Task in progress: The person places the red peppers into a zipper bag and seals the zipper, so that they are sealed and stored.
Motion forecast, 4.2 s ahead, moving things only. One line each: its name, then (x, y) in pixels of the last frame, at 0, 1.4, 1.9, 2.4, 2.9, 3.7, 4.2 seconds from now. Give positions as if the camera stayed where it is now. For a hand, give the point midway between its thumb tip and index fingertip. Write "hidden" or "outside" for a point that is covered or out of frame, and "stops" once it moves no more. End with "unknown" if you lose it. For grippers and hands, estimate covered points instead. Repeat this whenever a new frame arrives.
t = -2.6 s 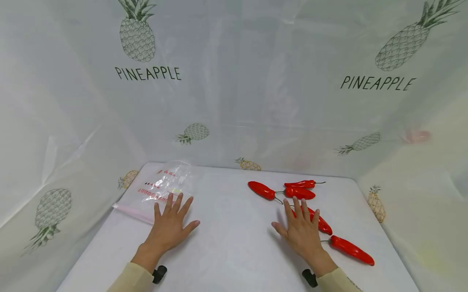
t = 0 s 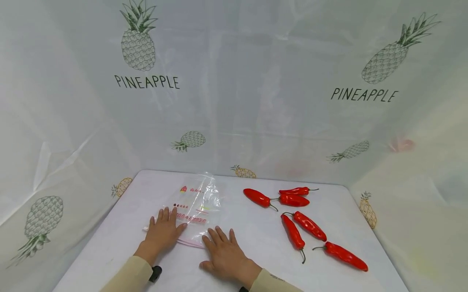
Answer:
clear zipper bag with pink print: (189, 210) (196, 240) (196, 241) stops
left hand: (177, 221) (214, 280) (223, 276) (225, 271) (231, 251) (237, 236) (234, 236)
right hand: (200, 255) (230, 235) (226, 234) (231, 229) (250, 225) (285, 223) (290, 222)

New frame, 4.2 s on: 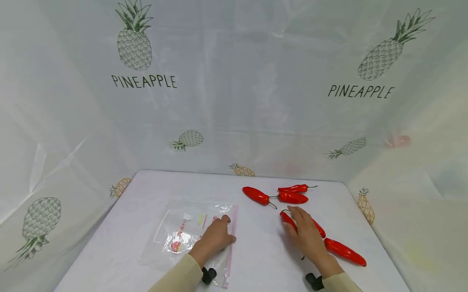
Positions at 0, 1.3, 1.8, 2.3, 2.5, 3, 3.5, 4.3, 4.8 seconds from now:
clear zipper bag with pink print: (193, 241) (193, 239) (196, 236) (196, 237) (196, 236) (197, 235) (200, 231) (204, 232) (208, 230)
red pepper: (290, 228) (287, 232) (286, 231) (286, 223) (286, 221) (285, 220) (282, 220) (262, 209) (245, 219)
left hand: (233, 234) (227, 230) (228, 229) (228, 228) (227, 226) (225, 222) (227, 221) (235, 220) (234, 214)
right hand: (289, 220) (287, 227) (286, 228) (285, 223) (287, 217) (289, 214) (285, 213) (268, 203) (244, 215)

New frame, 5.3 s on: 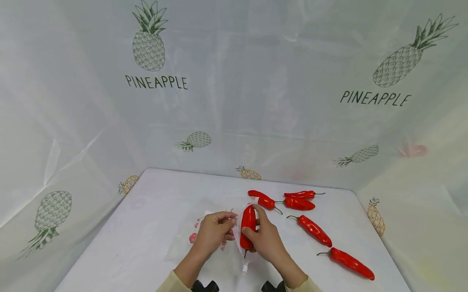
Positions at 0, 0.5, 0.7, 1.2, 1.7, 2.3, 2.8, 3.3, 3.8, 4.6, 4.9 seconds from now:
red pepper: (248, 228) (246, 224) (247, 222) (244, 225) (242, 225) (241, 228) (217, 223) (193, 218) stops
right hand: (246, 222) (244, 217) (246, 217) (245, 220) (243, 219) (244, 222) (244, 225) (262, 224) (304, 226) (351, 236) (353, 241)

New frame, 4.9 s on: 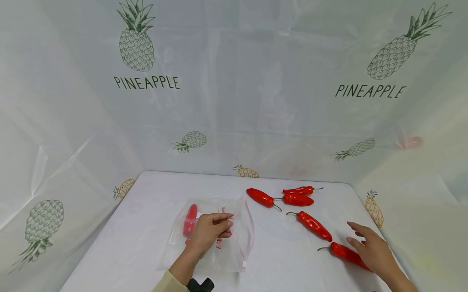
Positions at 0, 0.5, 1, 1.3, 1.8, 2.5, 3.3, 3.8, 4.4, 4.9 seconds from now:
red pepper: (350, 255) (350, 255) (352, 262) (351, 267) (340, 265) (326, 241) (315, 224) (307, 224) (291, 225) (275, 232)
right hand: (352, 235) (348, 245) (347, 255) (344, 261) (333, 257) (327, 234) (320, 218) (313, 216) (294, 217) (274, 221)

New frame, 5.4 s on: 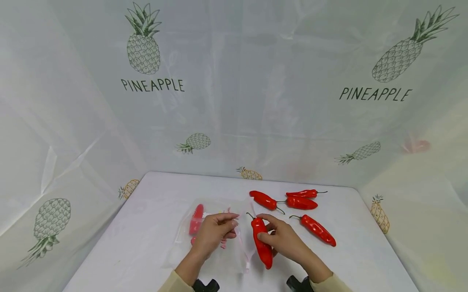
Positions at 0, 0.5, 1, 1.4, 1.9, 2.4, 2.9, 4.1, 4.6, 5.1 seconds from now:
red pepper: (262, 242) (257, 242) (252, 235) (248, 234) (223, 243) stops
left hand: (239, 222) (245, 228) (247, 228) (245, 224) (243, 222) (241, 221) (239, 223) stops
right hand: (258, 231) (254, 230) (252, 222) (250, 223) (247, 228) (255, 224) (277, 216) (323, 218) (317, 220) (311, 223)

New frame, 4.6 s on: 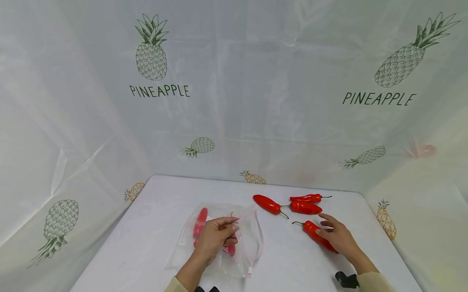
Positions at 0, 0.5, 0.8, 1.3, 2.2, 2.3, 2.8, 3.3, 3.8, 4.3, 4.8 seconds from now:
red pepper: (320, 236) (317, 239) (313, 240) (311, 234) (306, 224) (305, 223) (299, 224) (291, 228) (282, 231) (275, 239) (266, 247)
right hand: (321, 225) (315, 228) (312, 229) (312, 223) (313, 215) (312, 214) (305, 216) (297, 219) (288, 221) (277, 228) (264, 235)

